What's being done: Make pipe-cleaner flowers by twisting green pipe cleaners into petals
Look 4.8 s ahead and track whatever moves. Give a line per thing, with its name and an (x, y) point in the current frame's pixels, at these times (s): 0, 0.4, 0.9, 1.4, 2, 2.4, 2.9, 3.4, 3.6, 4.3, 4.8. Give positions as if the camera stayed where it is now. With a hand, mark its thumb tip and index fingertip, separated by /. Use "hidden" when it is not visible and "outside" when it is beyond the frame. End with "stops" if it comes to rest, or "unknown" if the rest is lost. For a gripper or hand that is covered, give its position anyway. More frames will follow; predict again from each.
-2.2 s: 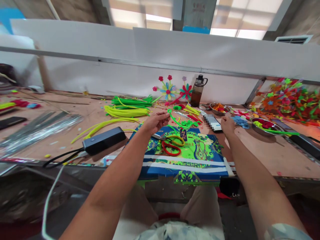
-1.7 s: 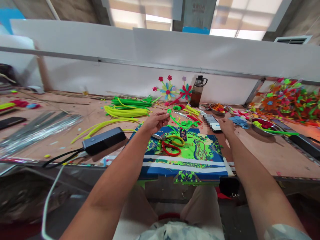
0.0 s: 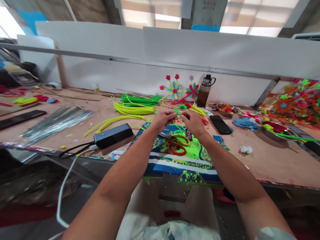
green pipe cleaner: (178, 115) (179, 116) (180, 127) (183, 123) (181, 130) (180, 140) (187, 124) (183, 116) (182, 116) (179, 123) (172, 125)
left hand: (179, 115)/(176, 118) (179, 116)/(177, 117) (178, 122)/(178, 121) (183, 125)/(181, 126) (181, 124)/(180, 123) (182, 126)/(180, 128) (187, 124)/(183, 125) (184, 117)/(181, 118) (182, 116)/(179, 117) (182, 119)/(178, 121) (185, 124)/(182, 123)
right hand: (180, 117)/(180, 119) (181, 118)/(180, 121) (181, 119)/(179, 118) (185, 122)/(186, 124) (183, 123)/(182, 122) (185, 125)/(184, 124) (186, 121)/(188, 123) (183, 118)/(185, 117) (182, 121)/(183, 117) (180, 126)/(179, 125) (185, 125)/(186, 126)

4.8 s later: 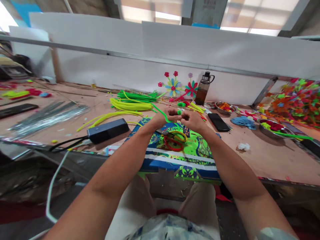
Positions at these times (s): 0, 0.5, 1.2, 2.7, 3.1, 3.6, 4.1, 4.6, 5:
left hand: (182, 119)/(180, 119) (183, 122)/(179, 120) (182, 114)/(178, 115) (181, 114)/(179, 114) (183, 113)/(179, 113) (179, 111)/(177, 112) (184, 119)/(180, 119) (181, 112)/(177, 115) (180, 112)/(178, 112)
right hand: (182, 121)/(183, 122) (183, 121)/(185, 122) (182, 114)/(182, 114) (182, 114)/(181, 113) (183, 114)/(185, 116) (180, 113)/(180, 111) (184, 116)/(187, 120) (181, 112)/(181, 114) (176, 116)/(178, 120)

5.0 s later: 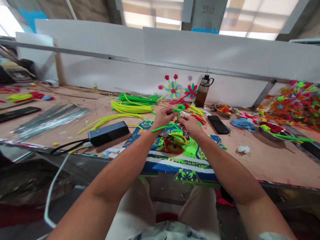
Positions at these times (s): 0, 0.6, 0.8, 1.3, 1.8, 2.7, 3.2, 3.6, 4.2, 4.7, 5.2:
green pipe cleaner: (173, 123) (180, 120) (176, 121) (173, 125) (170, 117) (171, 119) (173, 122) (174, 122) (172, 117) (172, 119) (178, 122)
left hand: (179, 114)/(177, 115) (176, 112)/(174, 113) (177, 113)/(174, 112) (178, 114)/(176, 114) (180, 115)/(178, 115) (179, 114)/(177, 115) (183, 116)/(180, 115) (184, 117)/(180, 119) (180, 113)/(176, 115) (180, 115)/(177, 113) (184, 119)/(182, 117)
right hand: (176, 119)/(177, 122) (180, 115)/(176, 114) (178, 119)/(176, 116) (179, 117)/(178, 117) (182, 119)/(183, 120) (181, 116)/(182, 118) (183, 113)/(184, 115) (183, 115)/(183, 115) (181, 114)/(180, 112) (181, 118)/(182, 119) (184, 118)/(185, 119)

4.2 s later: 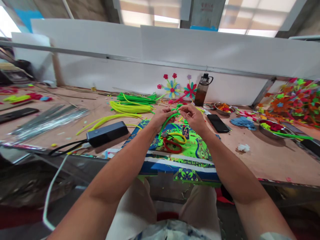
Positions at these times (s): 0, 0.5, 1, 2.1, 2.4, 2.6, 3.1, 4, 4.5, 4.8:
green pipe cleaner: (171, 117) (171, 119) (177, 122) (177, 118) (178, 119) (177, 117) (176, 121) (173, 115) (169, 112) (172, 112)
left hand: (179, 113)/(175, 114) (179, 114)/(177, 112) (183, 118)/(181, 116) (180, 115)/(176, 116) (183, 116)/(180, 116) (180, 113)/(177, 115) (179, 115)/(177, 116) (175, 111)/(171, 112) (171, 108)/(166, 109) unknown
right hand: (181, 113)/(179, 111) (180, 117)/(181, 118) (184, 117)/(185, 119) (181, 117)/(180, 116) (182, 114)/(184, 119) (181, 114)/(182, 113) (181, 117)/(180, 117) unknown

